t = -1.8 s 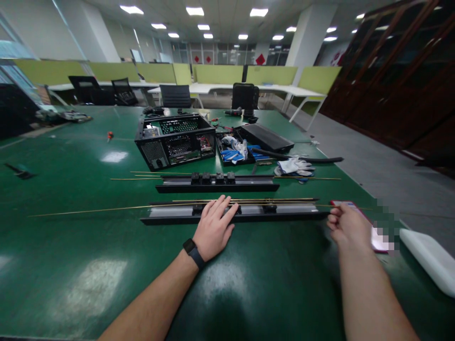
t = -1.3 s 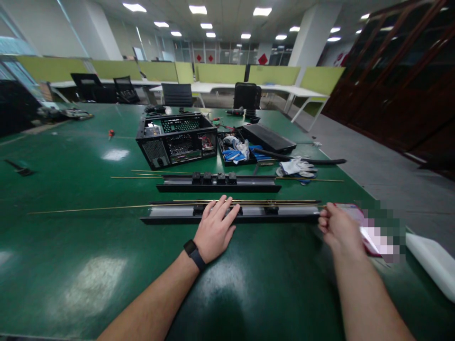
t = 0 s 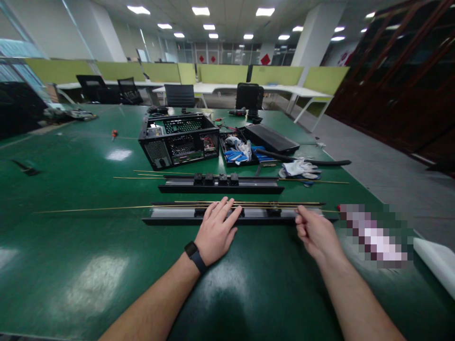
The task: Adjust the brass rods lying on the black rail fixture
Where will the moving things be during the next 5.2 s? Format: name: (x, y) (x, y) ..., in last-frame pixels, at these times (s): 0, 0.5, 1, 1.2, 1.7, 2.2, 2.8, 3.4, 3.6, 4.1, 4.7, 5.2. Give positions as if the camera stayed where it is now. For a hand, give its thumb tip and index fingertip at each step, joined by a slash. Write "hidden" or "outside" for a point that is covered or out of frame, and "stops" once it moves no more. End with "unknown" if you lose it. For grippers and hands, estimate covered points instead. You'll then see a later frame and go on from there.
long thin brass rod: (299, 209) (295, 209) (268, 207) (266, 207) (256, 207) (248, 207) (239, 208) (238, 208) (238, 208) (221, 207) (219, 207) (214, 207)

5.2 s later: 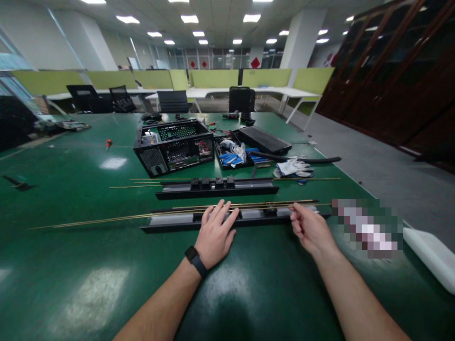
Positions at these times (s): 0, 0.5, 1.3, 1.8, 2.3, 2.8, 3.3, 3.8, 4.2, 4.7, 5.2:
long thin brass rod: (212, 210) (200, 211) (183, 210) (183, 211) (178, 211) (175, 212) (174, 213) (170, 212) (170, 212) (173, 212) (177, 211)
right hand: (292, 201)/(291, 207) (293, 201)/(293, 207) (292, 199)/(291, 206) (294, 200)/(296, 208) (291, 201)/(292, 209) (287, 203)/(289, 212) (286, 203)/(288, 211) (282, 203)/(283, 210) (290, 201)/(295, 210) (296, 201)/(298, 207) (295, 199)/(296, 208)

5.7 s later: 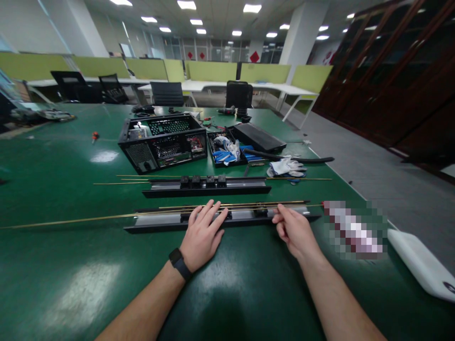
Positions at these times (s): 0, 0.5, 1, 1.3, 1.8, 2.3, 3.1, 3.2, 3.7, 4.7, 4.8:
long thin brass rod: (165, 213) (169, 213) (173, 212) (178, 212) (182, 210) (189, 211) (206, 210) (214, 208) (235, 209) (259, 209) (259, 209)
right hand: (278, 202)/(277, 211) (281, 202)/(280, 210) (280, 202)/(277, 210) (282, 202)/(280, 209) (281, 201)/(280, 209) (285, 199)/(283, 207) (292, 199)/(291, 208) (285, 200)/(284, 209) (289, 200)/(288, 209) (299, 199)/(301, 209) (296, 199)/(298, 210)

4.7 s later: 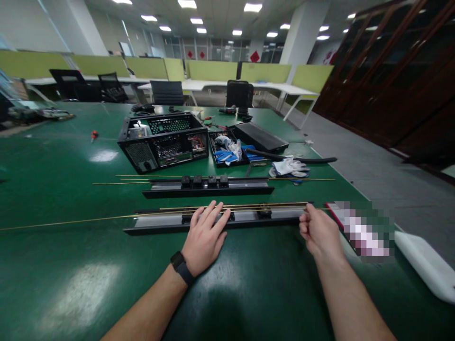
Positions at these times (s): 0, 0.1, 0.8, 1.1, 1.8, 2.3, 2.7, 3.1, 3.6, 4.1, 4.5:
long thin brass rod: (263, 210) (263, 210) (272, 209) (283, 209) (285, 209) (303, 210) (303, 209) (316, 210) stops
right hand: (305, 200)/(307, 211) (301, 200)/(304, 211) (297, 201)/(300, 212) (304, 201)/(306, 211) (294, 201)/(297, 211) (310, 202)/(311, 210) (298, 202)/(301, 211) (313, 204)/(316, 210) (303, 204)/(306, 211) (296, 203)/(300, 211) (297, 202)/(301, 211)

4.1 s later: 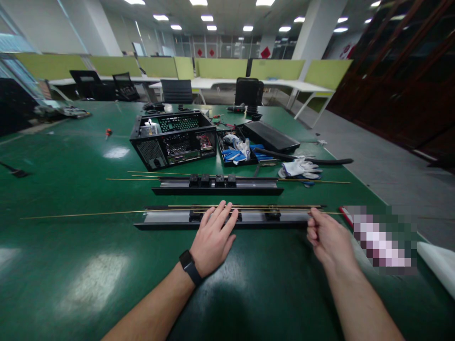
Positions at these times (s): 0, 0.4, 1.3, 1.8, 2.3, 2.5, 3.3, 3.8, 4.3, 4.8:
long thin brass rod: (331, 213) (331, 214) (321, 213) (314, 213) (295, 213) (293, 212) (255, 211) (219, 211) (209, 211) (195, 211)
right hand: (308, 206)/(313, 215) (309, 205)/(313, 215) (299, 207)/(303, 216) (301, 207)/(304, 215) (299, 208)/(299, 214) (301, 207)/(303, 214) (299, 207)/(297, 214) (301, 206)/(300, 214) (304, 206)/(304, 214) (307, 204)/(306, 213)

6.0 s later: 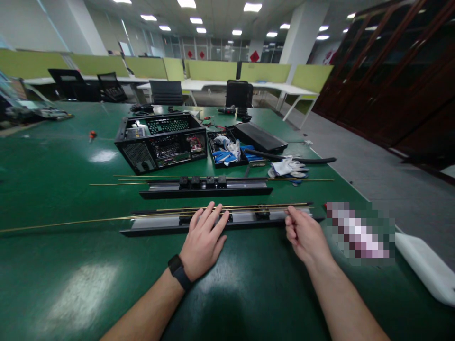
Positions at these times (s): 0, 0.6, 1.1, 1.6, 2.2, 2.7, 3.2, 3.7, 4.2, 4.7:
long thin brass rod: (165, 215) (158, 215) (153, 215) (148, 217) (144, 218) (145, 218) (151, 217) (157, 217) (161, 216) (165, 215)
right hand: (286, 205)/(286, 212) (284, 204)/(282, 212) (281, 206)/(280, 213) (277, 206)/(276, 215) (272, 208)/(272, 215) (280, 206)/(280, 215) (287, 204)/(287, 213) (294, 202)/(293, 212) (296, 201)/(293, 211) (292, 202)/(290, 212)

